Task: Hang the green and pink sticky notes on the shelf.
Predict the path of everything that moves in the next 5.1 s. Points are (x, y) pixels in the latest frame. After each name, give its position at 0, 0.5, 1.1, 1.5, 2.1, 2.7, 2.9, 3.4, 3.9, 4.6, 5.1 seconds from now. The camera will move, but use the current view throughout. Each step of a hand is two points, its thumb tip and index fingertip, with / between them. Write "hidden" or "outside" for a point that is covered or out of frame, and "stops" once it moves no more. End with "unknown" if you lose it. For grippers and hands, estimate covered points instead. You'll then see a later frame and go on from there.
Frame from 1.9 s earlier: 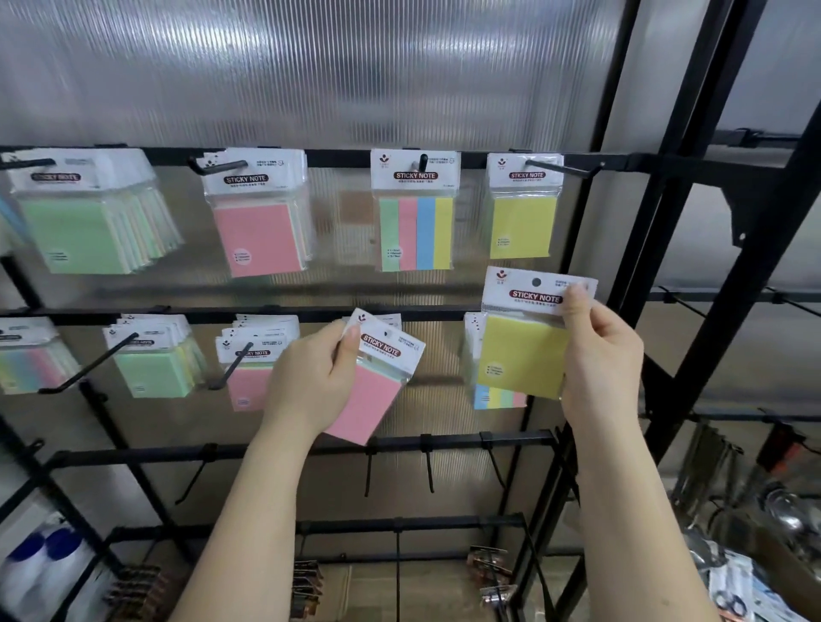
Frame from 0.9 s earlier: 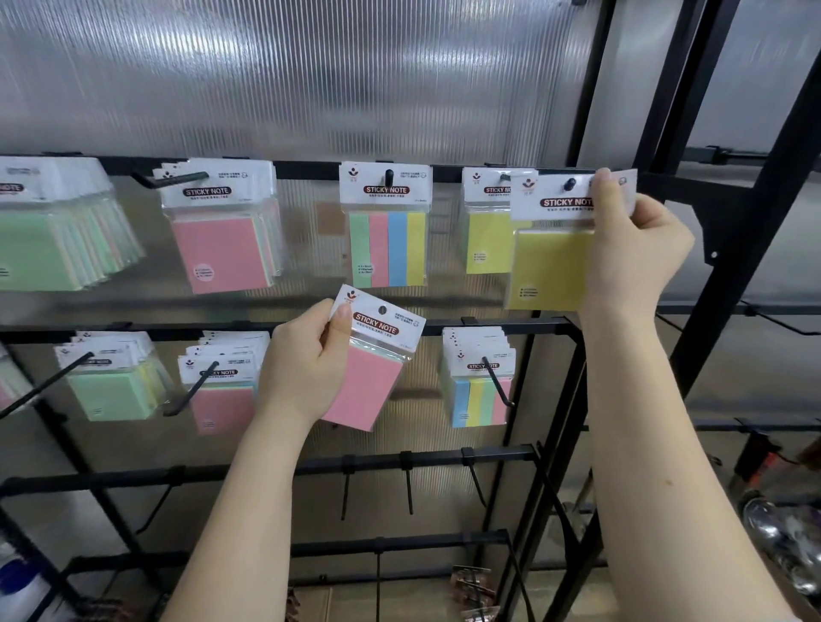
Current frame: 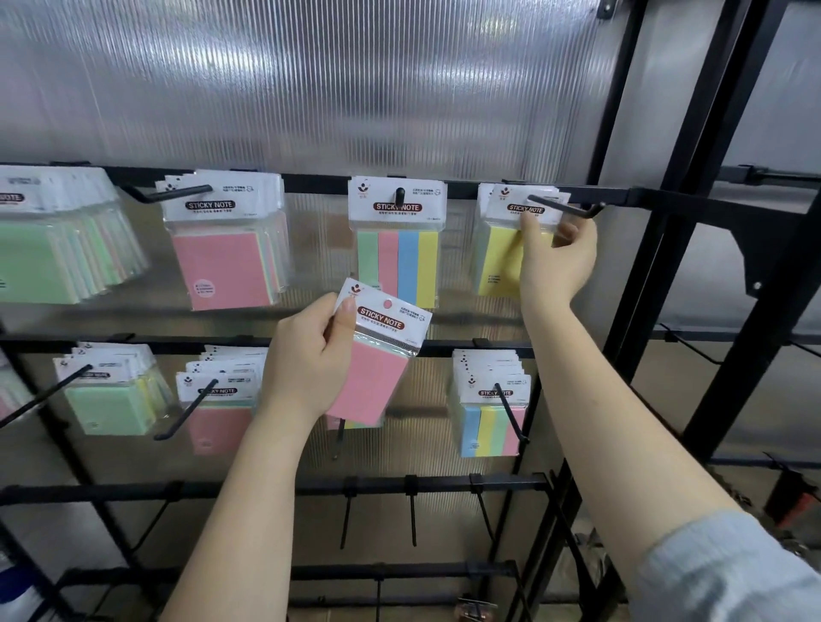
pink sticky note pack: (376, 355) (336, 375) (146, 331) (112, 262) (187, 266) (226, 244) (223, 243) (215, 244) stops
multicolored striped sticky note pack: (354, 422) (354, 422) (354, 422) (354, 422) (354, 422) (354, 422) (354, 422) (354, 422) (356, 391) (350, 429) (323, 495)
left hand: (350, 299)/(357, 326) (298, 307)/(319, 337) (92, 263)/(60, 327) (48, 184)/(17, 250) (129, 192)/(126, 246) (191, 185)/(187, 214) (195, 195)/(154, 201) (149, 295)/(146, 303) (132, 370)/(125, 382) (148, 396)/(159, 396) (187, 404)/(185, 397)
right hand: (528, 211)/(556, 211) (526, 258)/(552, 238) (352, 398)/(340, 390) (306, 420)/(304, 412) (307, 416)/(305, 412) (313, 414)/(312, 409) (319, 415)/(316, 411) (357, 402)/(361, 389) (358, 375)/(373, 381) (367, 401)/(356, 421) (361, 431)/(338, 480)

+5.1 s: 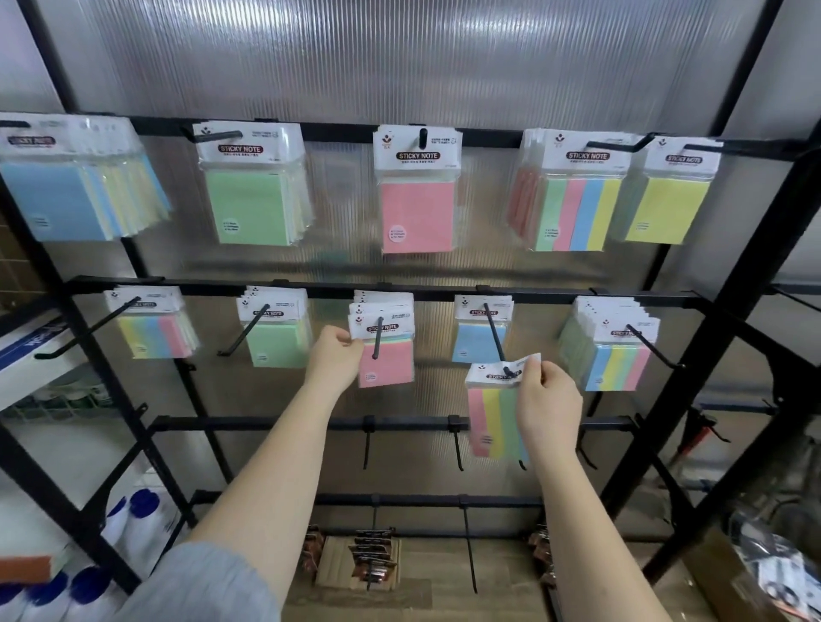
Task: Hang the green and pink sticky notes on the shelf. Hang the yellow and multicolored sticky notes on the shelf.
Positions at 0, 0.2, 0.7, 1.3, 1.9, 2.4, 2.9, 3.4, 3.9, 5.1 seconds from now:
multicolored striped sticky note pack: (500, 410) (508, 411) (511, 398) (514, 397) (512, 389) (525, 383) (530, 385) (534, 375) (526, 358) (644, 200)
pink sticky note pack: (384, 350) (390, 354) (388, 351) (396, 353) (373, 399) (381, 329) (423, 204) (429, 198) (423, 192) (420, 192)
left hand: (357, 339)/(349, 334) (364, 342)/(359, 347) (367, 354)/(355, 344) (378, 337)/(384, 341) (345, 357)/(342, 394) (349, 279)/(344, 327) (405, 138)/(400, 181) (405, 134)/(406, 170) (413, 132)/(387, 155) (406, 320)/(407, 316)
right hand: (540, 356)/(533, 393) (551, 354)/(548, 395) (554, 337)/(557, 381) (560, 338)/(549, 379) (558, 329)/(565, 374) (575, 321)/(567, 370) (582, 321)/(585, 372) (586, 312)/(588, 357) (572, 299)/(578, 346) (696, 117)/(683, 160)

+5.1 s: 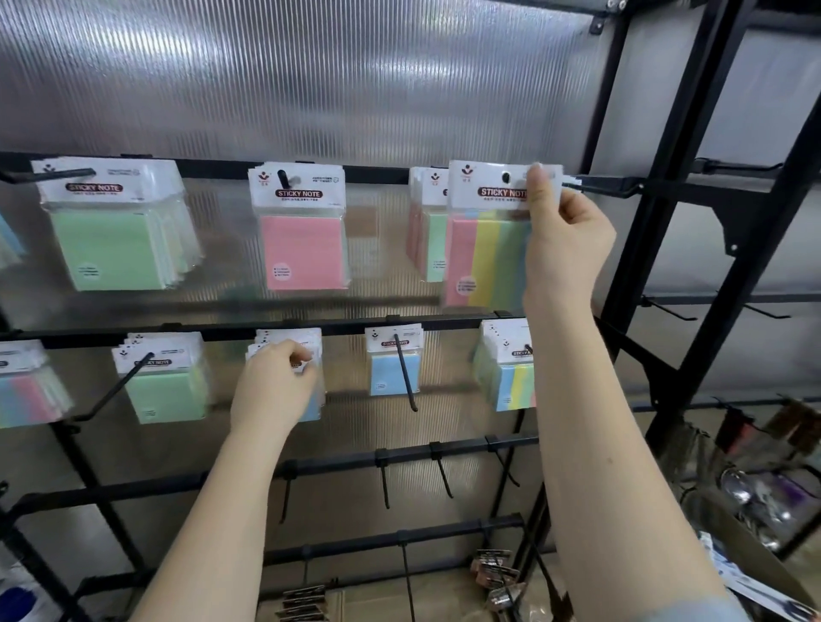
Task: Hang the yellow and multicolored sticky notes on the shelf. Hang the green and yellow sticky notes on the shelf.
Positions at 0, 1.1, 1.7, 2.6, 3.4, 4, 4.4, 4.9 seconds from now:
multicolored striped sticky note pack: (496, 236) (460, 229) stops
blue sticky note pack: (394, 362) (394, 362) (394, 362) (393, 363) (412, 403) (434, 450) (458, 429) (414, 420)
multicolored striped sticky note pack: (307, 385) (307, 385) (307, 385) (307, 385) (289, 385) (290, 393) (272, 435) (239, 431)
left hand: (305, 359)/(307, 354) (293, 360)/(299, 359) (281, 358)/(286, 358) (233, 383)/(241, 383) (258, 370)/(251, 361) (262, 372)/(276, 394) (235, 391)/(233, 425) (202, 376)/(198, 418)
right hand: (532, 162)/(523, 200) (486, 186)/(494, 194) (490, 248)/(503, 252) (417, 353)/(414, 358) (426, 371)/(426, 396) (449, 394)/(450, 429) (475, 373)/(468, 394) (438, 356)/(420, 391)

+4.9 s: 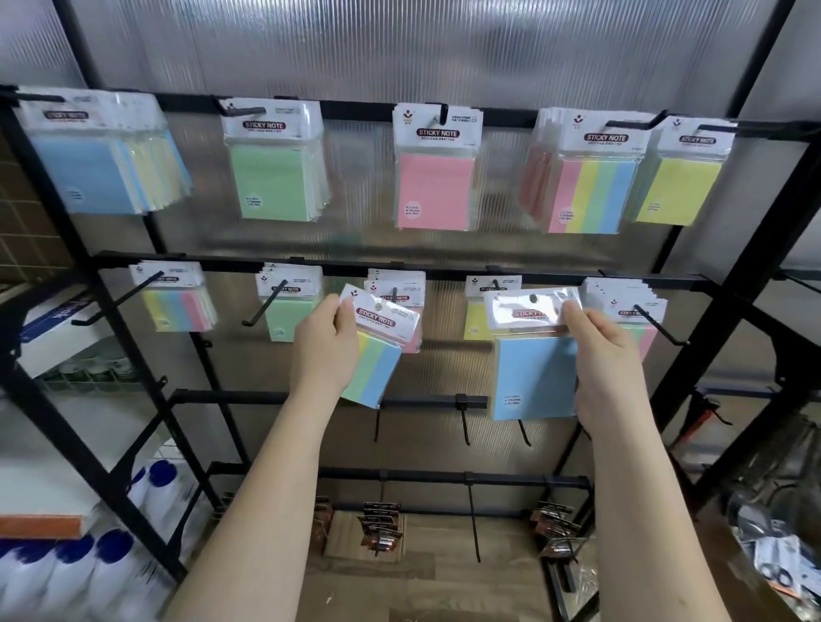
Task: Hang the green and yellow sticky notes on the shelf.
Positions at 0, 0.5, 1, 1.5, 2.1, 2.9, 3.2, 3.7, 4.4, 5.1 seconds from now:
blue sticky note pack: (534, 355) (526, 352) (628, 374) (739, 364) (712, 359) (683, 341) (628, 343) (418, 352) (239, 278) (70, 158)
multicolored striped sticky note pack: (369, 349) (370, 312) (488, 278) (650, 193) (628, 183) (602, 175) (602, 175) (602, 175) hidden hidden
left hand: (344, 297)/(342, 332) (337, 257)/(328, 293) (474, 217)/(461, 257) (629, 131)/(628, 179) (607, 126)/(601, 168) (550, 140)/(542, 149) (455, 232)/(453, 244) (221, 295)/(228, 295) (65, 324)/(75, 314) (69, 279)/(82, 279)
right hand: (564, 298)/(546, 327) (552, 298)/(530, 319) (657, 320)/(640, 327) (753, 306)/(751, 323) (733, 300)/(717, 316) (713, 280)/(696, 301) (649, 281)/(634, 305) (438, 299)/(421, 327) (209, 216)/(216, 261) (2, 86)/outside

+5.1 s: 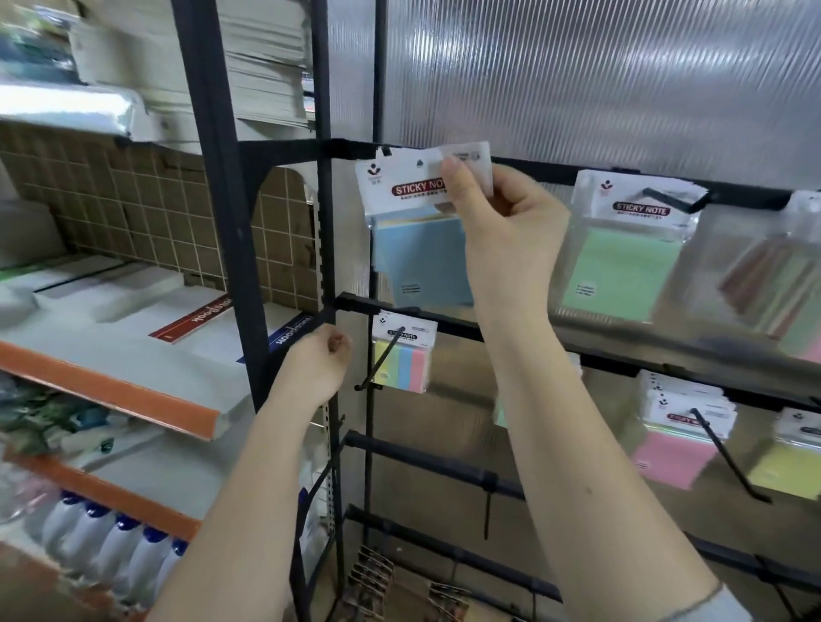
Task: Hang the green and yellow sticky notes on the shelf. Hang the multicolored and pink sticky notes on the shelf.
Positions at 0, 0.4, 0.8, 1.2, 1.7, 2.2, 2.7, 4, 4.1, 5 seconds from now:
blue sticky note pack: (428, 228) (389, 209) (411, 216) stops
multicolored striped sticky note pack: (402, 353) (402, 353) (402, 353) (402, 353) (406, 353) (408, 363) (385, 385) (367, 406) (373, 402) (455, 418)
green sticky note pack: (502, 404) (502, 404) (502, 404) (502, 404) (502, 404) (502, 404) (502, 404) (537, 481) (538, 487) (680, 293)
left hand: (345, 332)/(347, 330) (342, 325)/(348, 333) (349, 325)/(348, 336) (351, 322)/(358, 329) (375, 337)/(383, 330) (385, 341)/(396, 350) (363, 341)/(369, 365) (337, 353)/(339, 382) (344, 347)/(338, 378) (435, 356)/(429, 402)
right hand: (444, 162)/(441, 177) (407, 142)/(399, 171) (423, 152)/(434, 194) (435, 160)/(440, 178) (561, 279)/(550, 283) (612, 374)/(601, 371) (585, 389)/(590, 380) (600, 456)/(567, 481) (605, 460)/(572, 485) (769, 210)/(747, 277)

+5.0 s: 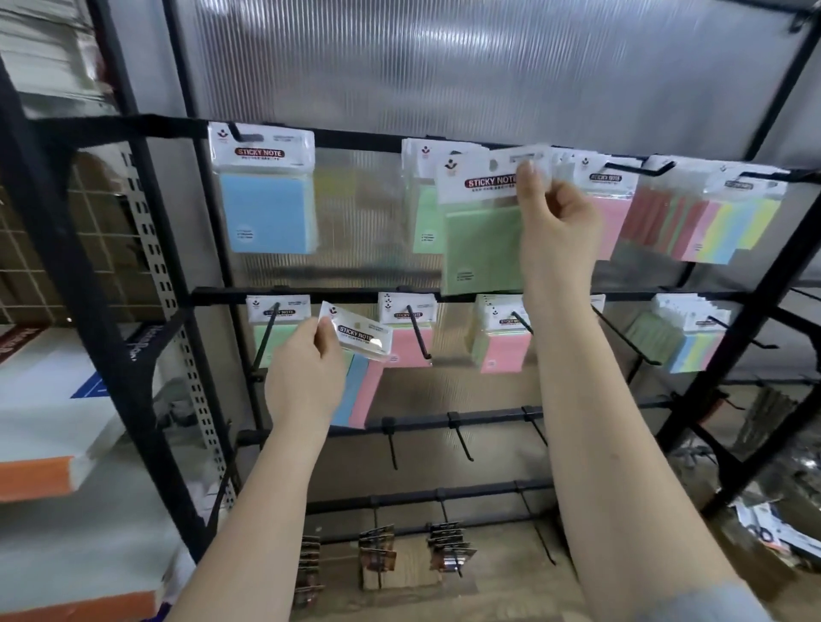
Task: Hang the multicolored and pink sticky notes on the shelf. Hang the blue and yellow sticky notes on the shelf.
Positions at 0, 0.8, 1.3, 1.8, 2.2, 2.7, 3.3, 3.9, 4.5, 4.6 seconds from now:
multicolored striped sticky note pack: (351, 368) (348, 352) (336, 343) (349, 326) (449, 329) (661, 331) outside (815, 218) outside outside
green sticky note pack: (488, 222) (459, 206) (450, 200) (451, 201) (451, 201) (451, 201) (451, 201) hidden hidden hidden
left hand: (322, 317)/(327, 357) (320, 300)/(323, 341) (313, 290)/(310, 332) (332, 269)/(323, 311) (436, 276)/(425, 317) (645, 276)/(633, 313) (816, 228)/(786, 260) (794, 177)/(798, 209) (806, 173)/(817, 206) (797, 173)/(810, 208)
right hand: (523, 159)/(520, 204) (491, 155)/(488, 193) (483, 157)/(480, 177) (538, 257)/(524, 278) (627, 359)/(613, 354) (760, 378)/(742, 369) (802, 359)/(780, 352) (799, 329)/(795, 327) (786, 322)/(775, 322) (781, 322)/(769, 323)

